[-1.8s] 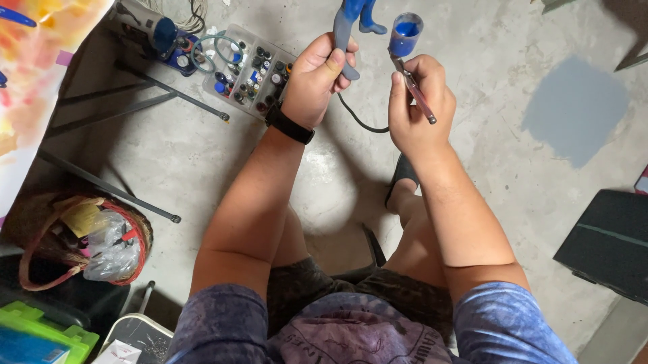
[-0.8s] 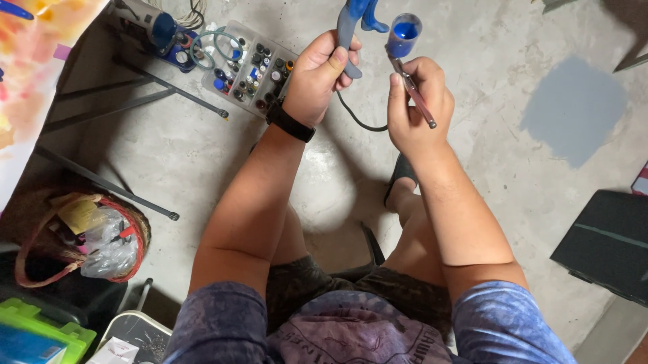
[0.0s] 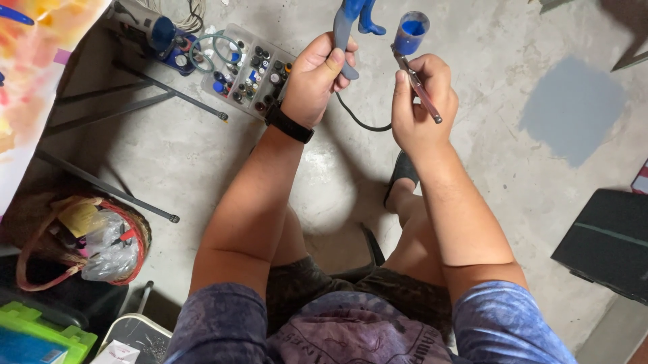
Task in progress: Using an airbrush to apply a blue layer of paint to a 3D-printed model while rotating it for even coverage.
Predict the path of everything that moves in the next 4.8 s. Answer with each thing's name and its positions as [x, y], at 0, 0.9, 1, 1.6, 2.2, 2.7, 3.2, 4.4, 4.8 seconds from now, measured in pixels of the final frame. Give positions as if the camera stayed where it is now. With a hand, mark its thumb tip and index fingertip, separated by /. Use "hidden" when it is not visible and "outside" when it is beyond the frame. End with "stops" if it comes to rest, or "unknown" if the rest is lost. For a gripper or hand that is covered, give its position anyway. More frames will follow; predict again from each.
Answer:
blue and gray human figure model: [351, 16] outside outside outside [295, 3] [311, 6] [317, 3] outside outside
airbrush with blue paint cup and hose: [414, 81] [478, 58] [484, 56] [440, 78] [417, 92] stops
left hand: [341, 48]/[355, 49] [322, 37]/[335, 27] [322, 34]/[333, 25] [311, 31]/[322, 32] [296, 27]/[303, 21] [305, 32]/[307, 20] [307, 34]/[310, 21] [309, 36]/[313, 26] [312, 36]/[316, 28]
right hand: [406, 76]/[415, 68] [469, 51]/[485, 36] [474, 48]/[491, 32] [429, 74]/[438, 58] [406, 89]/[414, 74] [407, 88]/[416, 82] stops

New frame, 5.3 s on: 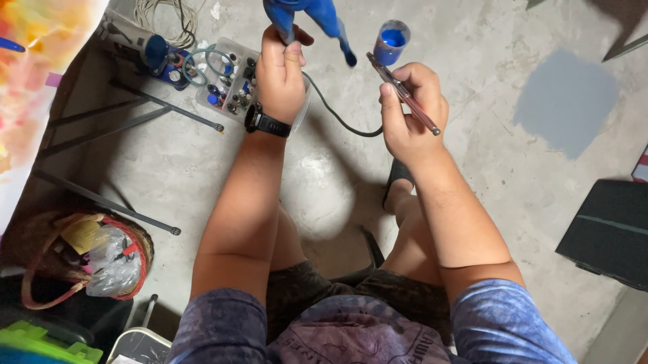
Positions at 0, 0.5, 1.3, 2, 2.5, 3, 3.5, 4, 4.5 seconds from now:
blue and gray human figure model: [296, 5] [297, 7] [308, 8] [311, 8] [315, 8] [319, 8] [321, 8] [325, 9] [328, 9]

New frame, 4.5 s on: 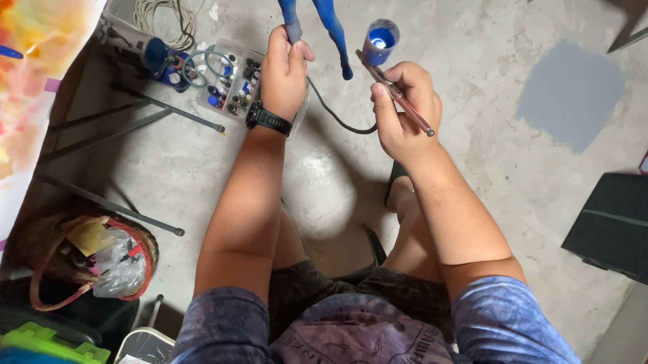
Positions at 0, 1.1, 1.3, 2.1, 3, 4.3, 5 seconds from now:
blue and gray human figure model: [323, 7] [322, 15] [330, 15] [332, 11] [337, 12] [324, 12] [317, 11]
airbrush with blue paint cup and hose: [393, 89] [408, 88] [405, 88] [400, 89] [406, 83] [403, 86] [397, 92]
left hand: [296, 45]/[302, 42] [313, 55]/[323, 61] [316, 58]/[329, 59] [316, 58]/[327, 60] [317, 60]/[328, 62] [313, 54]/[324, 58] [310, 50]/[319, 54]
right hand: [379, 87]/[390, 78] [393, 84]/[402, 66] [392, 84]/[399, 70] [387, 84]/[396, 77] [393, 79]/[403, 74] [388, 83]/[399, 75] [382, 88]/[391, 79]

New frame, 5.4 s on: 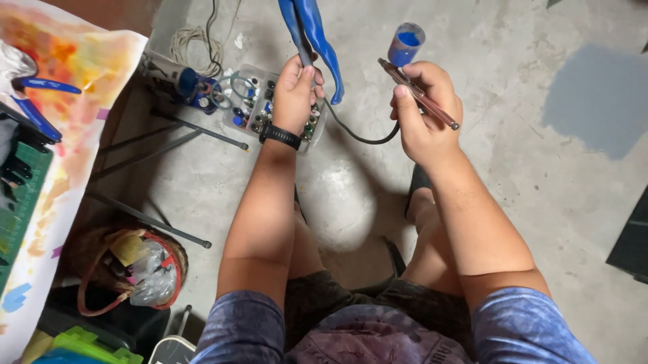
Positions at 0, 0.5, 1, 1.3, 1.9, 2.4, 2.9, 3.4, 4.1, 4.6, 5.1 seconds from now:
blue and gray human figure model: [305, 16] [302, 15] [375, 26] [404, 66] [405, 92] [360, 63] [322, 65] [293, 64] [335, 69] [345, 77] [347, 78]
airbrush with blue paint cup and hose: [414, 90] [422, 78] [477, 50] [515, 41] [519, 53] [464, 68] [414, 81] [373, 108] [457, 69] [445, 85] [430, 89]
left hand: [309, 67]/[317, 60] [320, 72]/[327, 74] [348, 108]/[360, 108] [347, 128]/[353, 136] [332, 112]/[346, 108] [280, 72]/[290, 46] [322, 73]/[312, 58] [326, 76]/[323, 70] [339, 107]/[334, 90] [354, 107]/[339, 85] [350, 107]/[340, 87]
right hand: [400, 89]/[408, 73] [405, 74]/[398, 67] [454, 48]/[463, 27] [505, 49]/[508, 11] [506, 53]/[497, 53] [450, 67]/[446, 69] [400, 76]/[396, 80] [353, 105]/[356, 105] [447, 67]/[457, 47] [435, 82]/[446, 64] [419, 84]/[428, 79]

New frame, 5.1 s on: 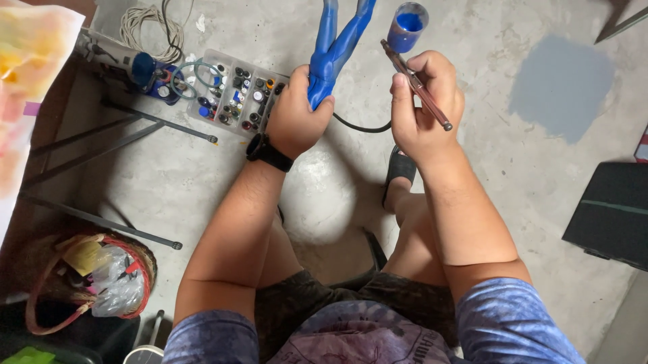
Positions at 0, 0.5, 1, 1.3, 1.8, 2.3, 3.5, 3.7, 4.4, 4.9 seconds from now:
airbrush with blue paint cup and hose: [414, 82] [417, 79] [415, 75] [415, 75] [414, 77] [430, 69] [456, 60] [465, 55] [444, 63] [461, 61]
left hand: [327, 99]/[316, 78] [328, 100]/[312, 72] [326, 99]/[307, 63] [323, 98]/[304, 60] [317, 94]/[296, 55] [314, 94]/[295, 56] [316, 94]/[296, 56] [316, 94]/[296, 56] [319, 99]/[308, 73] [324, 103]/[320, 80]
right hand: [402, 76]/[412, 71] [406, 75]/[419, 63] [406, 71]/[417, 61] [405, 71]/[414, 63] [404, 73]/[414, 64] [419, 65]/[432, 54] [444, 55]/[459, 44] [456, 50]/[470, 40] [432, 56]/[446, 37] [451, 55]/[465, 45]

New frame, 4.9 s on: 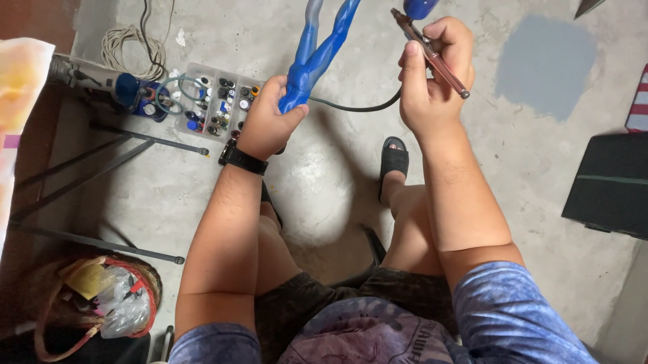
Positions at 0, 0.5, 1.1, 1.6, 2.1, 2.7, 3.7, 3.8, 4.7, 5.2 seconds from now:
blue and gray human figure model: [302, 77] [302, 77] [301, 77] [300, 76] [300, 77] [301, 77] [290, 68] [289, 67] [286, 59] [277, 49]
airbrush with blue paint cup and hose: [427, 51] [425, 48] [412, 54] [403, 60] [426, 45] [430, 43] [421, 45] [426, 43] [412, 53] [413, 59]
left hand: [303, 105]/[298, 83] [303, 106]/[298, 84] [302, 105]/[298, 81] [303, 106]/[298, 81] [303, 106]/[298, 83] [302, 106]/[298, 84] [292, 100]/[275, 65] [292, 98]/[272, 63] [286, 92]/[265, 54] [257, 81]/[251, 42]
right hand: [416, 45]/[430, 35] [415, 43]/[428, 32] [400, 50]/[412, 41] [388, 55]/[400, 48] [415, 41]/[428, 30] [420, 38]/[432, 28] [410, 40]/[420, 32] [414, 38]/[427, 28] [398, 47]/[409, 42] [401, 55]/[409, 35]

